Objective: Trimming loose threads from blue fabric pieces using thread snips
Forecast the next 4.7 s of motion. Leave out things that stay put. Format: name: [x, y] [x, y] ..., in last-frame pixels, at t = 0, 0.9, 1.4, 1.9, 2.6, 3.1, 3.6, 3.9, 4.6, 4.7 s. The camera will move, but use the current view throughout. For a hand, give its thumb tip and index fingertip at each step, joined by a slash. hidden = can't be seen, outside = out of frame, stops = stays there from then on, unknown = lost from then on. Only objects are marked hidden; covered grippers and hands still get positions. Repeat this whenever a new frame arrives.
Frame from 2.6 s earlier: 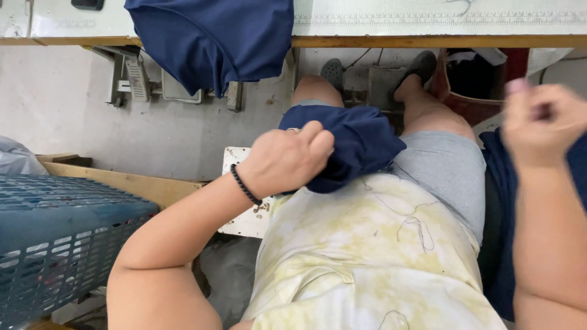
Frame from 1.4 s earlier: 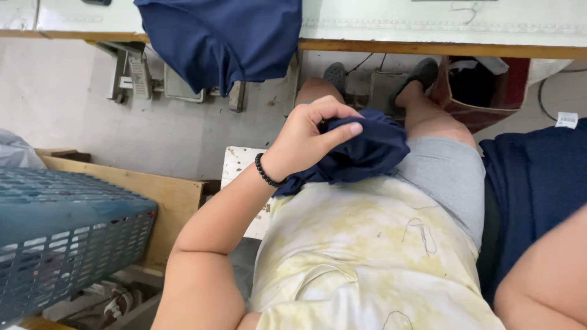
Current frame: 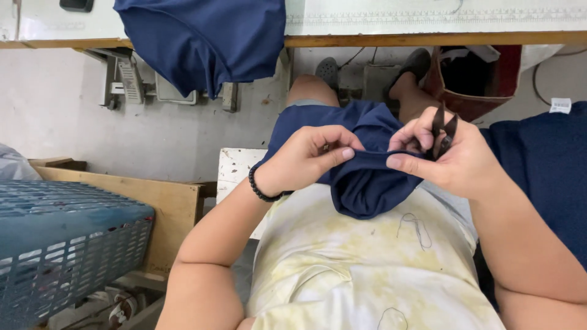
navy blue garment: [349, 151] [330, 144] stops
black thread snips: [441, 134] [406, 173] [405, 171] [406, 173] [404, 171] [396, 162] [396, 165] [397, 165] [410, 172] [411, 172]
left hand: [353, 152]/[361, 152] [370, 159]/[370, 150] stops
right hand: [393, 160]/[431, 147] [396, 170]/[385, 151] [391, 172]/[387, 152] [393, 172]/[386, 154] [386, 167]/[384, 162] [394, 160]/[386, 156] [403, 164]/[386, 155] [401, 163]/[386, 156] [414, 163]/[399, 158] [406, 169]/[394, 156]

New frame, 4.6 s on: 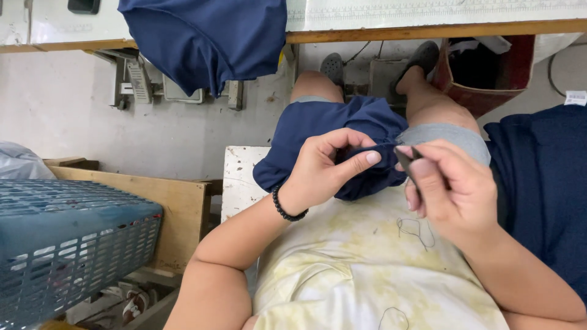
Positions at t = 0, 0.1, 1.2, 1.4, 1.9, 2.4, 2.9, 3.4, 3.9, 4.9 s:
black thread snips: [413, 169] [414, 169] [412, 168] [413, 168] [408, 160] [429, 155] [434, 145] [411, 121] [473, 108] [425, 147]
left hand: [375, 156]/[373, 151] [374, 154]/[375, 150] [372, 153]/[377, 148] [371, 152]/[378, 149] [375, 147]/[381, 147] [381, 153]/[379, 151] [377, 161]/[399, 151] [360, 162]/[373, 151] [370, 177]/[374, 154] [370, 157]/[374, 151]
right hand: [417, 159]/[401, 155] [408, 166]/[397, 153] [399, 164]/[391, 152] [400, 165]/[390, 152] [397, 155]/[389, 176] [417, 164]/[405, 149] [411, 165]/[413, 162] [387, 134]/[386, 131] [429, 135]/[437, 134] [393, 162]/[391, 150]

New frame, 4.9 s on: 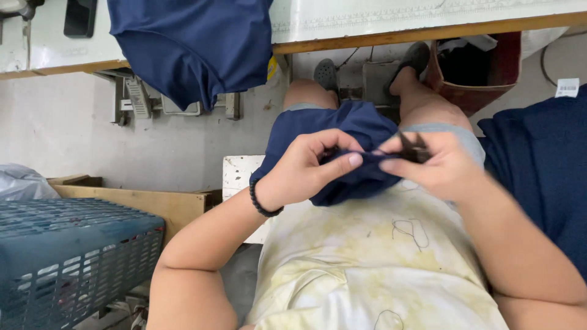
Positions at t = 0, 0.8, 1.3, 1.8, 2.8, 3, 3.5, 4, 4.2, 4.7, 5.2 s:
black thread snips: [415, 149] [422, 182] [422, 181] [447, 158] [425, 145] [460, 138] [415, 179] [407, 165] [410, 162] [419, 166] [415, 144]
left hand: [360, 162]/[364, 156] [377, 168]/[385, 162] [379, 169]/[385, 162] [390, 174]/[392, 170] [367, 169]/[384, 161] [355, 164]/[364, 153] [365, 166]/[361, 152] [372, 166]/[383, 158] [374, 166]/[382, 157] [367, 161]/[375, 153] [370, 175]/[381, 172]
right hand: [385, 165]/[382, 154] [410, 183]/[399, 162] [409, 180]/[398, 162] [449, 143]/[428, 154] [413, 173]/[413, 170] [430, 153]/[429, 151] [395, 174]/[394, 161] [390, 170]/[388, 168] [390, 167]/[389, 165] [395, 161]/[394, 166] [391, 162]/[389, 161]

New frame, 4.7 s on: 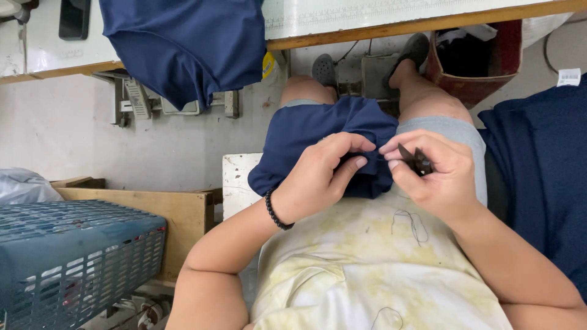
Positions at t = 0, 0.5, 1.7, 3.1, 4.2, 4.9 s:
navy blue garment: [323, 143] [323, 143] [327, 142] [346, 151] [327, 149] [324, 149]
black thread snips: [415, 160] [412, 139] [494, 104] [445, 158] hidden [443, 143]
left hand: [363, 157]/[370, 149] [367, 171]/[378, 168] [349, 167]/[334, 166] [337, 159]/[328, 153] [364, 160]/[356, 128] [345, 164]/[359, 160]
right hand: [391, 156]/[390, 161] [389, 157]/[387, 156] [461, 128]/[467, 123] [421, 172]/[411, 178] [536, 113]/[537, 105] [396, 155]/[427, 156]

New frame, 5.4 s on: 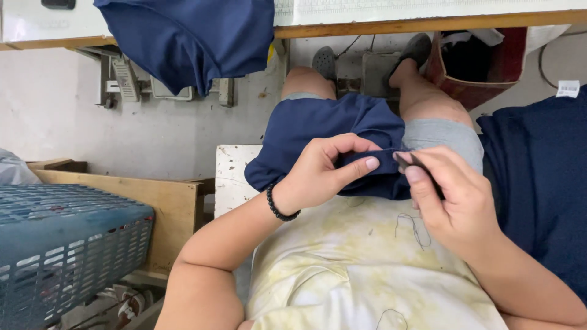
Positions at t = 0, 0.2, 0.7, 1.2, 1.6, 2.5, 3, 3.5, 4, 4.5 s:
black thread snips: [417, 171] [414, 171] [413, 172] [412, 172] [409, 166] [433, 158] [430, 145] [451, 154] [444, 125] [414, 156]
left hand: [375, 161]/[381, 152] [375, 161]/[381, 152] [375, 163]/[381, 154] [374, 161]/[380, 156] [378, 163]/[383, 157] [384, 167]/[388, 161] [381, 163]/[394, 159] [369, 182]/[351, 179] [369, 181]/[382, 153] [364, 164]/[366, 163]
right hand: [416, 169]/[405, 155] [407, 171]/[397, 154] [403, 168]/[396, 155] [400, 169]/[396, 157] [397, 164]/[394, 185] [405, 160]/[411, 147] [409, 145]/[413, 153] [426, 156]/[430, 160] [421, 126]/[424, 127] [388, 163]/[387, 163]

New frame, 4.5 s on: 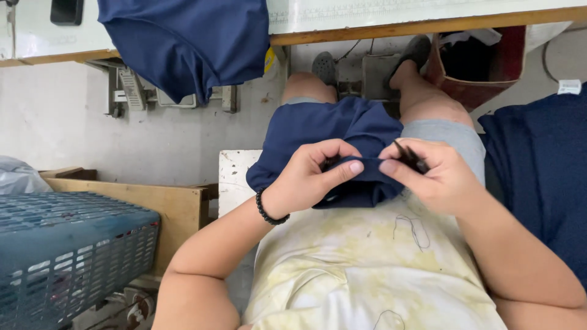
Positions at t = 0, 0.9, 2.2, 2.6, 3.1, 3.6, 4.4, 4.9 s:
black thread snips: [411, 158] [404, 189] [445, 162] [415, 180] [474, 147] [397, 155] [431, 145] [411, 181]
left hand: [360, 167]/[362, 165] [364, 179]/[368, 170] [368, 182]/[371, 176] [369, 184]/[371, 175] [344, 162]/[355, 144] [359, 173]/[356, 138] [364, 174]/[368, 167] [364, 172]/[374, 164]
right hand: [385, 165]/[384, 165] [396, 190]/[385, 166] [443, 145]/[431, 148] [397, 173]/[388, 155] [443, 169]/[433, 167] [369, 163]/[376, 157] [397, 147]/[410, 144] [396, 185]/[389, 164]

